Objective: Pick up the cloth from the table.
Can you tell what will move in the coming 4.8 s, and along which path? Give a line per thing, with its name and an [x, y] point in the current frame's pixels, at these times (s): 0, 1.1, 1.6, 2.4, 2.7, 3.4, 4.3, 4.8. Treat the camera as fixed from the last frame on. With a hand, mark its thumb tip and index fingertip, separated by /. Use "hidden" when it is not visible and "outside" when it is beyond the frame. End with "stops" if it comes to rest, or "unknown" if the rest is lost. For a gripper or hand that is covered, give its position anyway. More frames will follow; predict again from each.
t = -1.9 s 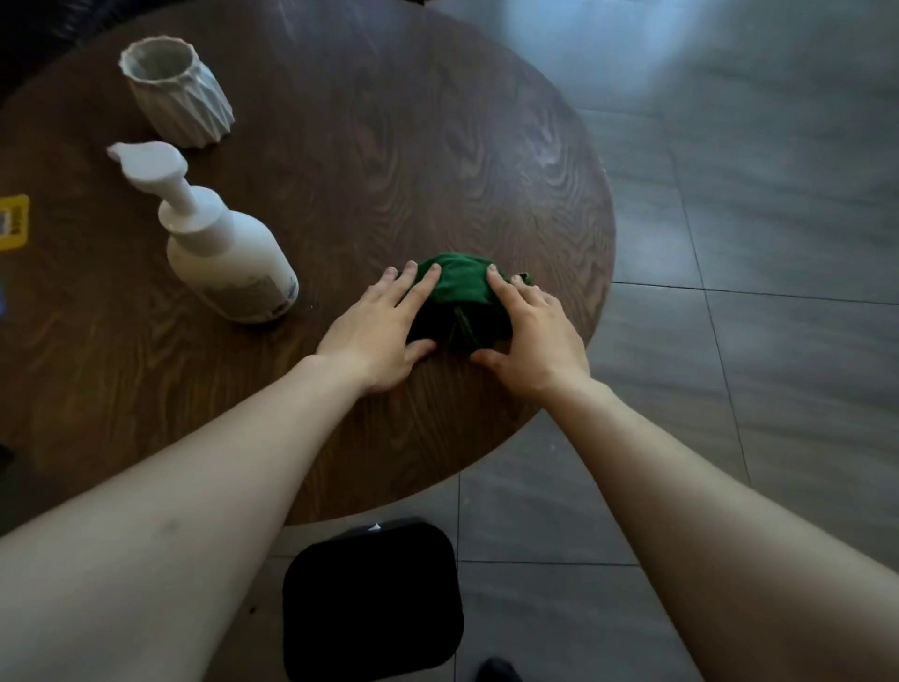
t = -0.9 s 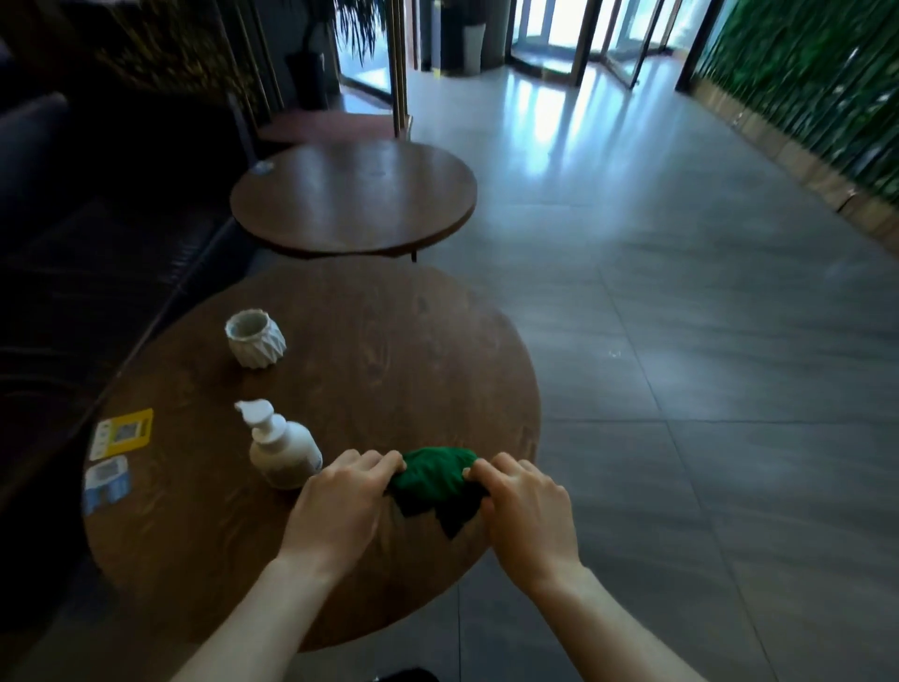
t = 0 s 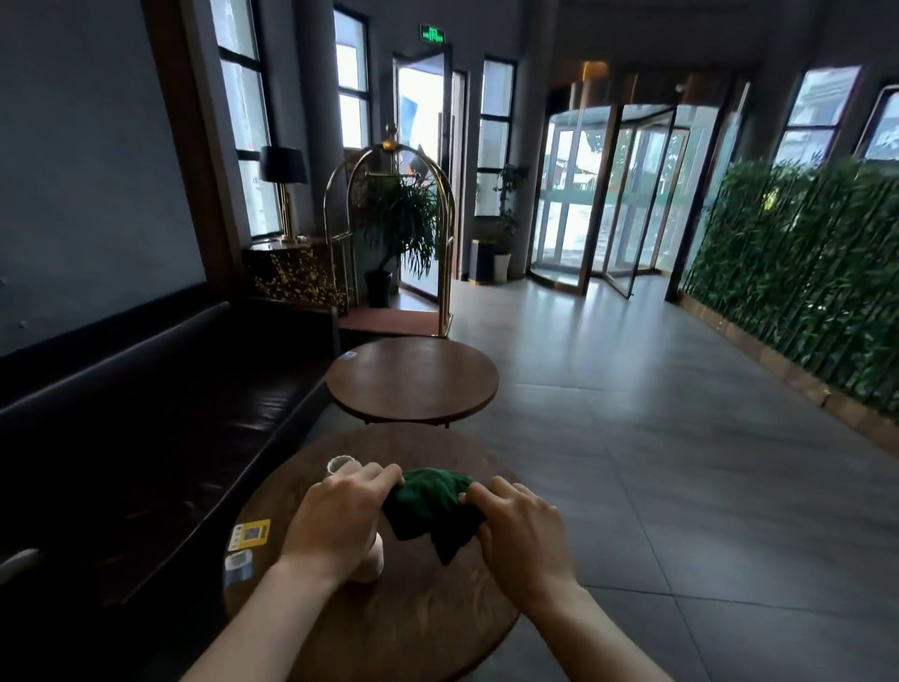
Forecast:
green cloth: [433, 509] [383, 578] [425, 669] outside outside outside outside outside
left hand: [369, 524]/[396, 496] [295, 584]/[335, 551] [339, 679]/[376, 639] outside outside outside outside outside
right hand: [475, 510]/[458, 492] [456, 566]/[431, 543] [495, 658]/[468, 632] outside outside outside outside outside

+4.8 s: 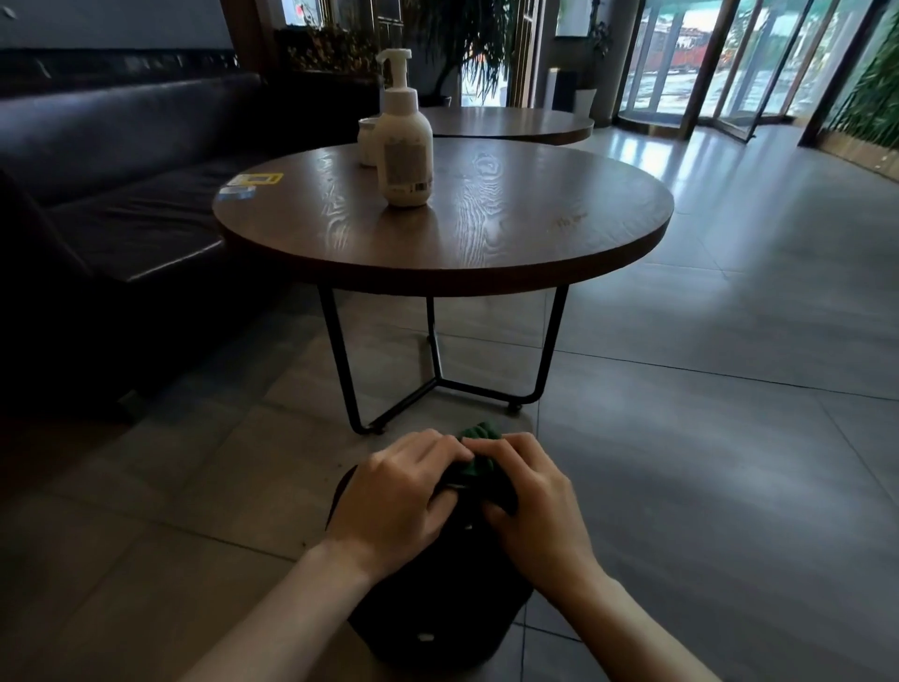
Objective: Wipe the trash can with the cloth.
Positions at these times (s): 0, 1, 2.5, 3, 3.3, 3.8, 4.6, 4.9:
green cloth: [478, 464] [554, 538] [439, 504] [453, 644] [467, 508] [474, 596] [492, 502] outside
black trash can: [438, 577] [438, 577] [431, 594] [435, 593] [437, 599] [442, 599] [447, 598] [450, 597]
left hand: [450, 491]/[467, 465] [386, 616]/[417, 593] [390, 528]/[425, 464] [394, 537]/[423, 466] [396, 542]/[428, 473] [403, 546]/[437, 477] [409, 539]/[442, 475] [411, 541]/[443, 474]
right hand: [473, 497]/[467, 442] [553, 574]/[554, 525] [439, 526]/[432, 480] outside/[402, 675] [458, 530]/[450, 502] [448, 640]/[427, 629] [456, 524]/[453, 494] outside/[432, 664]

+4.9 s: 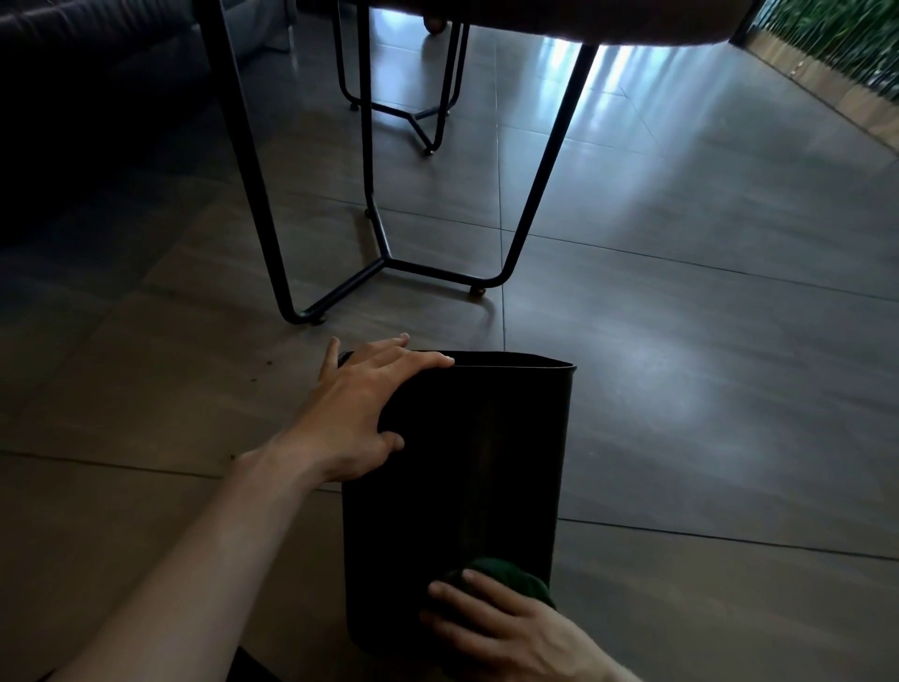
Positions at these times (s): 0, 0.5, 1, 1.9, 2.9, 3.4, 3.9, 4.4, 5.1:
green cloth: [494, 591] [495, 540] [509, 475] [534, 403] [521, 428] [576, 470] [625, 463] [625, 488] [476, 384]
black trash can: [454, 499] [454, 498] [453, 504] [456, 506] [457, 515] [454, 520] [444, 522] [449, 514] [413, 502]
left hand: [406, 440]/[451, 349] [404, 443]/[452, 352] [404, 446]/[454, 354] [406, 444]/[455, 352] [410, 452]/[464, 365] [409, 459]/[466, 372] [366, 462]/[420, 400] [471, 438]/[492, 340] [404, 399]/[434, 313]
right hand: [454, 616]/[432, 574] [451, 582]/[433, 567] [461, 526]/[447, 513] [499, 438]/[481, 413] [476, 481]/[461, 452] [589, 445]/[577, 424] [585, 422]/[553, 407] [541, 421]/[530, 401] [480, 373]/[508, 339]

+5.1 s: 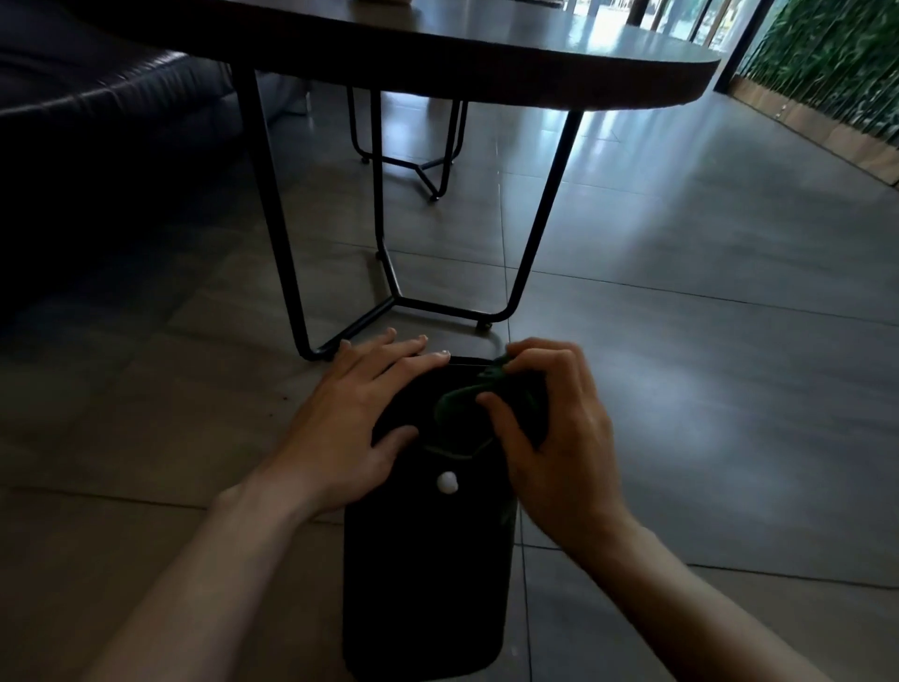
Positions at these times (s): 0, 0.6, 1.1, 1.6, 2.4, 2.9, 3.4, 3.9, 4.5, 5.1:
green cloth: [485, 408] [479, 530] [465, 603] [479, 467] [459, 582] [462, 514] [481, 421] [491, 396] [476, 410] [480, 453]
black trash can: [428, 523] [430, 513] [428, 503] [422, 504] [426, 501] [423, 499] stops
left hand: [417, 425]/[444, 345] [404, 415]/[446, 349] [389, 412]/[428, 346] stops
right hand: [488, 397]/[512, 366] [445, 578]/[423, 568] outside/[402, 630] [407, 518]/[390, 484] [430, 625]/[385, 624] [401, 576]/[368, 540] [417, 452]/[412, 403] [432, 426]/[429, 375] [440, 430]/[433, 383] [411, 500]/[393, 463]

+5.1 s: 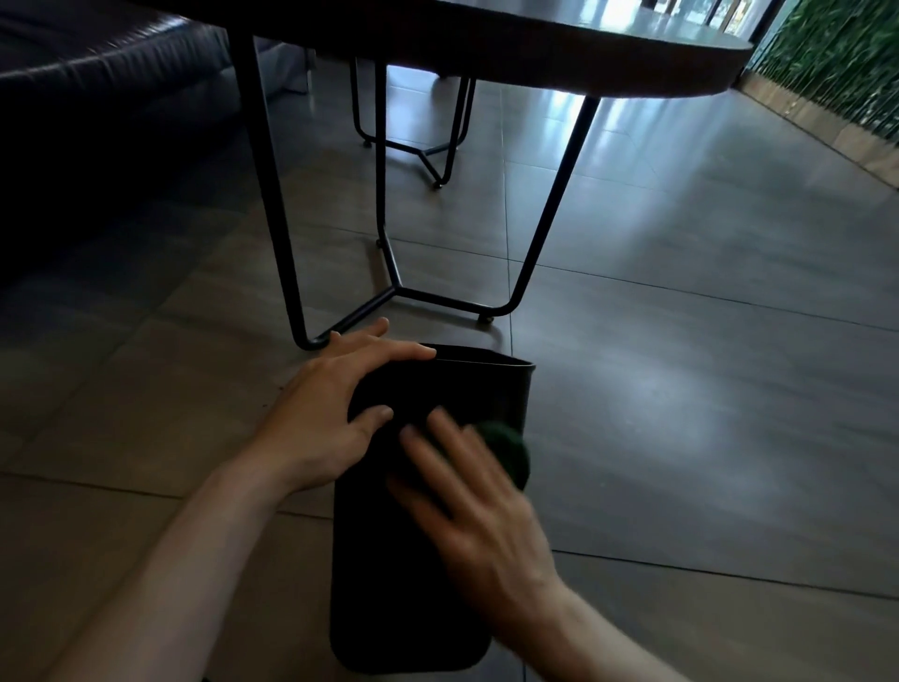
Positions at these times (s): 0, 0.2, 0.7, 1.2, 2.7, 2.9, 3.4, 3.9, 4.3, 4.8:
green cloth: [485, 457] [486, 516] [478, 530] [477, 534] [593, 417] [542, 444] [598, 480] [517, 453] [490, 453] [516, 471]
black trash can: [420, 509] [424, 508] [427, 512] [428, 512] [385, 510] [378, 518] [472, 532] [477, 541] [482, 541] [491, 542]
left hand: [387, 408]/[432, 342] [386, 408]/[426, 339] [391, 412]/[432, 345] [390, 411]/[431, 345] [335, 422]/[372, 371] [320, 435]/[351, 389] [427, 433]/[442, 354] [435, 473]/[464, 389] [429, 465]/[463, 387] [441, 475]/[467, 391]
right hand: [411, 504]/[394, 466] [443, 562]/[409, 537] [431, 575]/[397, 549] [429, 577]/[394, 556] [559, 400]/[543, 353] [520, 404]/[479, 389] [525, 419]/[488, 404] [496, 413]/[478, 379] [483, 482]/[498, 430] [501, 489]/[511, 423]

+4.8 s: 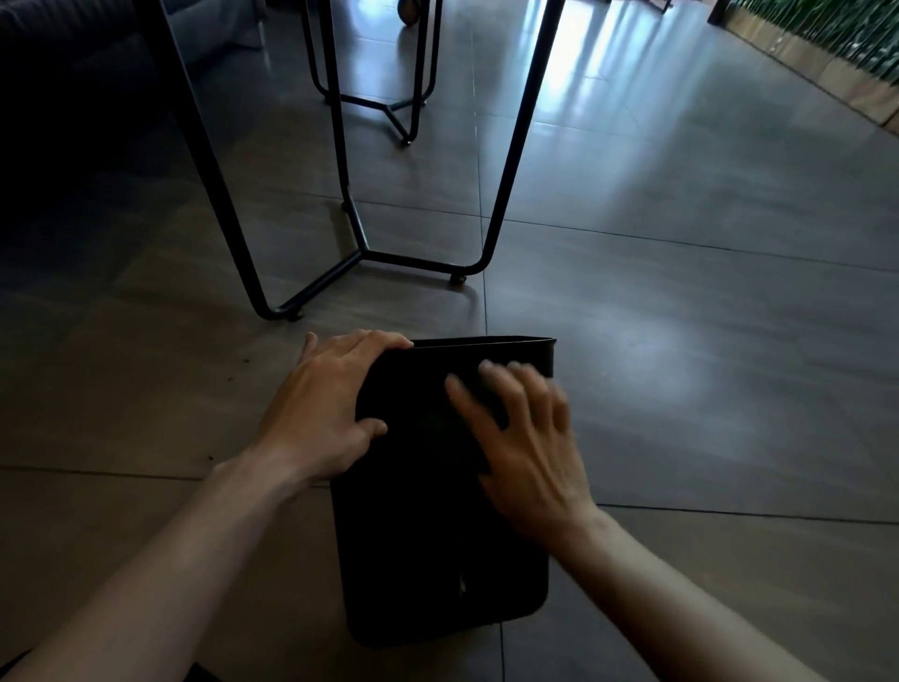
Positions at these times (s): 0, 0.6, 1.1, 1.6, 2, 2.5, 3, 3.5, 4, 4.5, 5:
green cloth: [471, 422] [462, 548] [446, 536] [467, 428] [485, 427] [467, 503] [464, 542] [468, 542] [471, 521] [652, 380] [595, 422]
black trash can: [442, 492] [443, 490] [444, 489] [443, 495] [445, 495] [445, 491] [448, 491] [449, 492] [447, 493] [438, 502] [402, 512]
left hand: [390, 430]/[411, 343] [389, 430]/[410, 342] [390, 430]/[417, 344] [378, 421]/[419, 340] [386, 425]/[422, 343] [384, 424]/[419, 340] [385, 426]/[421, 343] [387, 426]/[423, 343] [385, 427]/[423, 345] [373, 434]/[411, 359] [304, 443]/[330, 382]
right hand: [456, 440]/[464, 374] [462, 587]/[422, 586] [442, 625]/[408, 608] [430, 479]/[413, 453] [446, 477]/[422, 451] [455, 560]/[420, 552] [461, 587]/[420, 593] [466, 587]/[424, 592] [460, 580]/[427, 572] [650, 378]/[658, 338] [569, 398]/[526, 371]

